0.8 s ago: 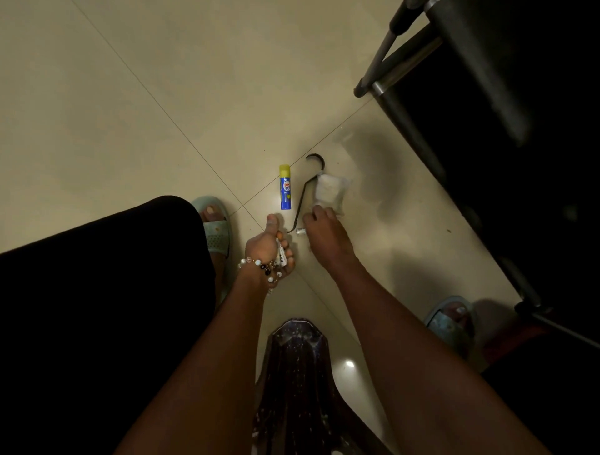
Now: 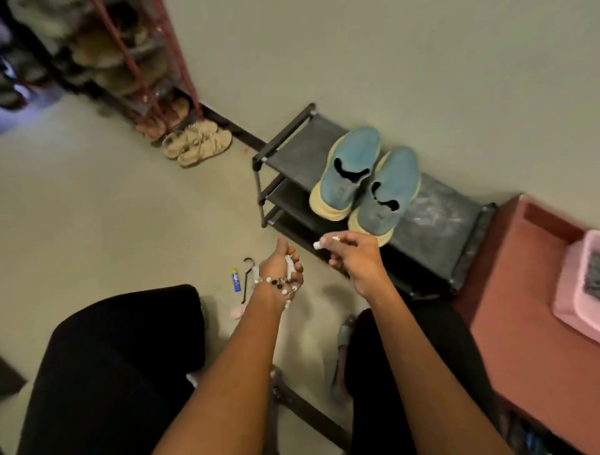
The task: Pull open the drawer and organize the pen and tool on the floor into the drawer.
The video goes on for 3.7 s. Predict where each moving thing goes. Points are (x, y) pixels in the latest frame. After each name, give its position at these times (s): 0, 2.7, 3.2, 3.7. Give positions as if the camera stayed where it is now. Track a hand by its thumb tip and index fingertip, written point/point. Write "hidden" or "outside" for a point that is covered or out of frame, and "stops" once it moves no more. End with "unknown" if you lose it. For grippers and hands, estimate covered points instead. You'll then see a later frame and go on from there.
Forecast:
bunch of small white batteries: (291, 267) hidden hidden outside

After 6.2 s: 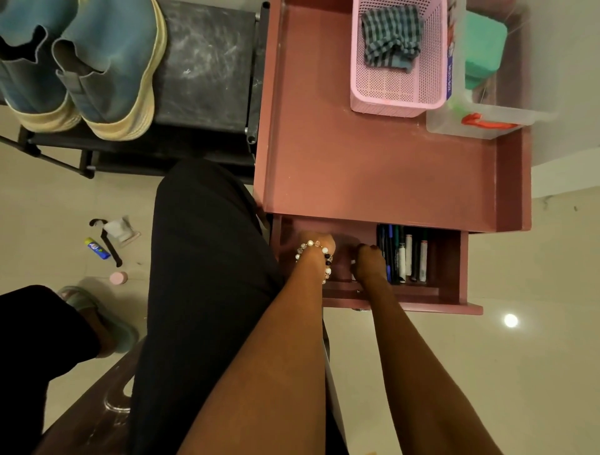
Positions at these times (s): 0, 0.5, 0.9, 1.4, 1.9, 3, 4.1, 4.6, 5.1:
clear packet with white contents: (120, 230) (120, 230) (120, 230) (120, 230) (120, 230) (120, 230) (109, 268) (97, 285) (93, 286)
small round pink container: (118, 278) (118, 278) (118, 278) (118, 278) (118, 278) hidden hidden (87, 269) (58, 276)

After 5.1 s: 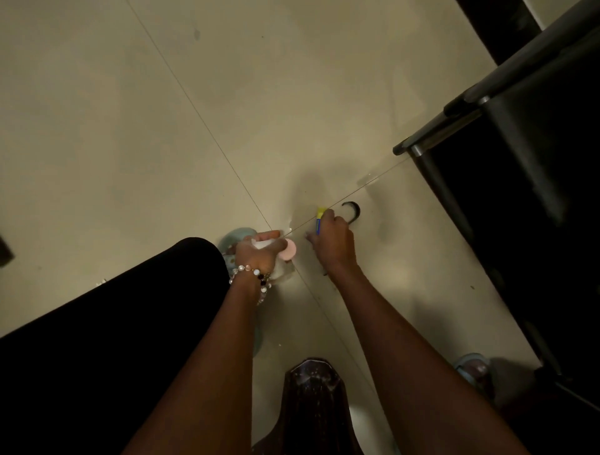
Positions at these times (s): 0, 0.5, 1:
blue and yellow glue stick: (320, 222) (296, 241) (279, 257)
black plastic hook: (352, 218) (352, 218) (345, 234)
clear packet with white contents: (273, 255) (293, 268) hidden
small round pink container: (287, 250) (307, 235) (289, 251)
left hand: (285, 241)/(279, 233) (300, 205)/(312, 229) (295, 244)/(290, 241)
right hand: (309, 231)/(325, 217) (295, 260)/(303, 247) (338, 244)/(348, 242)

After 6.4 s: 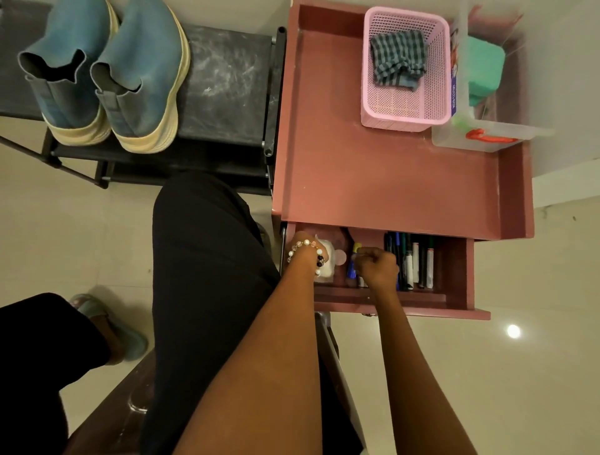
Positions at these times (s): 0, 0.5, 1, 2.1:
reddish-brown drawer: (380, 272) (380, 272) (380, 272) (371, 236)
right hand: (352, 258)/(355, 254) (324, 263)/(334, 249) (342, 268)/(349, 251) (411, 210)/(414, 219)

